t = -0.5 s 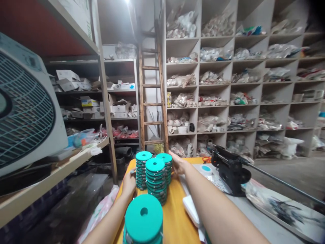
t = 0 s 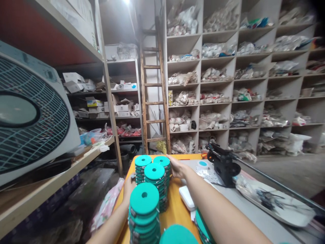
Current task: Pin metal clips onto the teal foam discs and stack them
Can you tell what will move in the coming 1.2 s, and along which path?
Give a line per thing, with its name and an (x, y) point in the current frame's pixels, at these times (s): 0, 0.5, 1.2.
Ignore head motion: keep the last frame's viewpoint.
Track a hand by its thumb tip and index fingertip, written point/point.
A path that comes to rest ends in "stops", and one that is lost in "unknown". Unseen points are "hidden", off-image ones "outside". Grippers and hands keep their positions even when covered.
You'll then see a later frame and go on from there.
teal foam disc: (178, 237) (178, 237) outside
right hand: (159, 159)/(157, 167) (163, 161)/(162, 159) outside

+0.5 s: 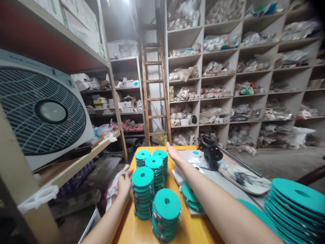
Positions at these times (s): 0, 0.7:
right hand: (159, 148)/(159, 148) (187, 211)/(173, 209)

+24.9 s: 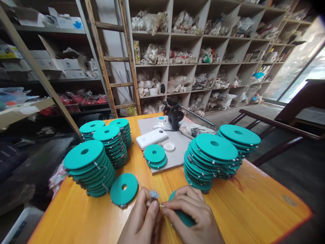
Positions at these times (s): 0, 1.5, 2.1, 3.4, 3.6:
bunch of metal clips: (153, 196) (131, 177) (92, 164) (151, 191) (148, 190)
teal foam disc: (182, 207) (187, 210) (169, 184) stops
teal foam disc: (124, 188) (124, 188) (118, 193) (174, 226) (185, 232)
left hand: (161, 201)/(156, 212) (137, 179)/(142, 187) (104, 162)/(102, 174) (164, 198)/(161, 205) (161, 196)/(159, 202)
right hand: (167, 206)/(164, 211) (183, 235)/(174, 226) (128, 206)/(122, 200) unknown

